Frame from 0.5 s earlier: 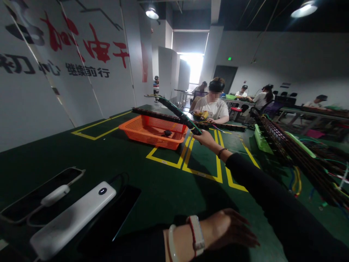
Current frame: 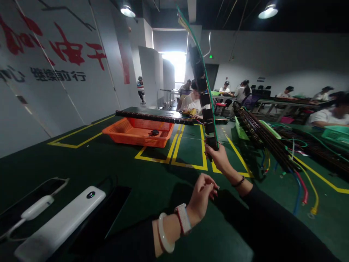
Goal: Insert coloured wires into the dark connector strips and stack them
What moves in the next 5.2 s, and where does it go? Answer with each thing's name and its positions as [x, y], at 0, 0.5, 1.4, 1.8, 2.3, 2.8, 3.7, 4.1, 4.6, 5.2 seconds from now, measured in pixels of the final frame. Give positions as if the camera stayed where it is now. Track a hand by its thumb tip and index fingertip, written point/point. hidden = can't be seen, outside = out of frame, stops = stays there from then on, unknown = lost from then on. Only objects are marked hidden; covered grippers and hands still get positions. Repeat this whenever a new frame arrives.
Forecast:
black connector strip with coloured wires: [205, 102] [208, 132] [198, 132] [181, 123] [166, 154] [162, 175] [154, 178] stops
left hand: [212, 184]/[214, 183] [189, 127]/[211, 132] [204, 118]/[208, 118] [193, 118]/[189, 112] [172, 159]/[171, 149] [167, 178]/[170, 169] [226, 213]/[231, 195] [253, 249]/[255, 247] [234, 206]/[243, 218] [223, 194]/[233, 201]
right hand: [203, 146]/[204, 143] [226, 211]/[206, 198] [227, 191]/[215, 183] [225, 190]/[214, 185] [220, 210]/[212, 201] [226, 245]/[215, 232] [221, 209]/[217, 185] [218, 203]/[216, 178] [220, 202]/[218, 201] [217, 199]/[218, 201]

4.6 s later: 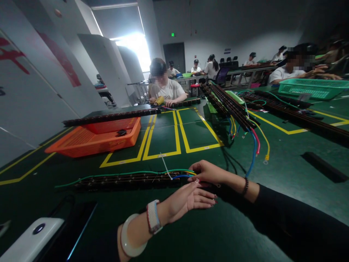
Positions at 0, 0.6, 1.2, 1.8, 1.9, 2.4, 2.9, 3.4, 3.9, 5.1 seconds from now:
left hand: [199, 180]/[209, 188] [189, 173]/[200, 176] [188, 173]/[194, 178] [185, 171]/[198, 179] [185, 171]/[198, 178] [190, 172]/[200, 177] [188, 172]/[200, 177] [190, 174]/[203, 179] [193, 178]/[202, 182] [188, 174]/[200, 186]
right hand: [189, 181]/[190, 180] [187, 179]/[190, 180] [190, 184]/[190, 178] [196, 177]/[197, 176] [195, 172]/[197, 172] [196, 168]/[189, 162] [195, 178]/[191, 171] [195, 177]/[192, 174] [196, 172]/[191, 170] [199, 177]/[197, 177]

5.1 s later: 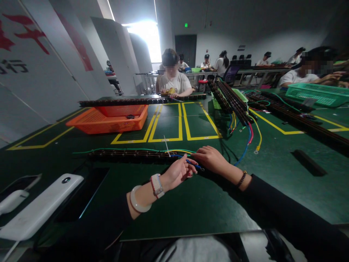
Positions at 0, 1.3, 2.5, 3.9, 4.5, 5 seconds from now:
left hand: [187, 154]/[195, 163] [196, 160]/[197, 172] [200, 165]/[200, 177] [186, 153]/[194, 159] [188, 153]/[196, 159] [188, 153]/[197, 160]
right hand: [196, 158]/[194, 158] [195, 165]/[196, 169] [188, 162]/[188, 158] [190, 166]/[193, 160] [192, 158]/[196, 159] [198, 149]/[193, 149]

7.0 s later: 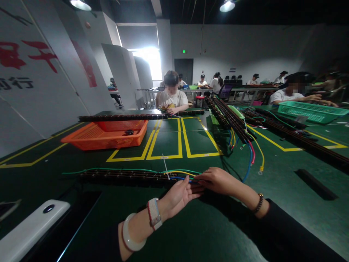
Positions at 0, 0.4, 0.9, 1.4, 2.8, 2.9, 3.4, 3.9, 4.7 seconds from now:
left hand: [190, 175]/[199, 181] [188, 173]/[197, 183] [187, 173]/[196, 180] [195, 179]/[200, 195] [192, 177]/[203, 186] [191, 175]/[203, 184] [187, 173]/[194, 177] [187, 173]/[193, 180] [188, 173]/[199, 181]
right hand: [201, 182]/[194, 180] [199, 176]/[195, 175] [198, 188]/[191, 182] [196, 182]/[193, 184] [188, 179]/[191, 181] [190, 177]/[191, 181] [189, 183]/[188, 181] [190, 182]/[195, 179] [195, 166]/[197, 168]

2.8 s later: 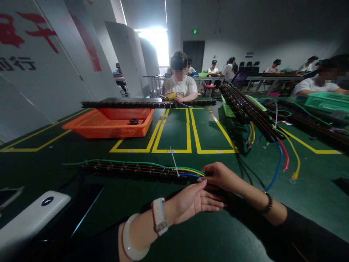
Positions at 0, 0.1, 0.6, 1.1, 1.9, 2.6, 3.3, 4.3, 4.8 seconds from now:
left hand: [206, 180]/[219, 192] [204, 177]/[219, 188] [199, 174]/[207, 179] [199, 174]/[208, 184] [201, 174]/[213, 185] [202, 176]/[211, 184] [204, 179]/[212, 184] [203, 180]/[216, 192] [203, 178]/[217, 193]
right hand: [200, 179]/[202, 182] [202, 178]/[203, 182] [201, 184]/[198, 182] [203, 185]/[208, 181] [208, 165]/[210, 167] [209, 181]/[211, 182] [209, 179]/[216, 178] [211, 181]/[216, 178] [212, 191]/[201, 187]

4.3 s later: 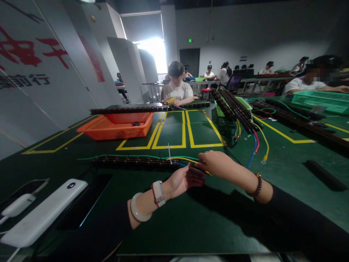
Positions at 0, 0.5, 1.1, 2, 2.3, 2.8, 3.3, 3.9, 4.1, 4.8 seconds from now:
left hand: [192, 164]/[201, 172] [191, 163]/[202, 172] [202, 174]/[204, 202] [206, 178]/[204, 200] [204, 174]/[206, 191] [189, 161]/[195, 167] [190, 164]/[193, 167] [189, 160]/[194, 168] [190, 160]/[198, 167] [188, 160]/[198, 165]
right hand: [198, 165]/[203, 164] [198, 172]/[191, 170] [200, 175]/[194, 176] [191, 169]/[192, 168] [188, 169]/[193, 172] [191, 168]/[194, 169] [190, 171]/[194, 169] [197, 169]/[202, 171] [198, 160]/[202, 162] [193, 166]/[202, 166]

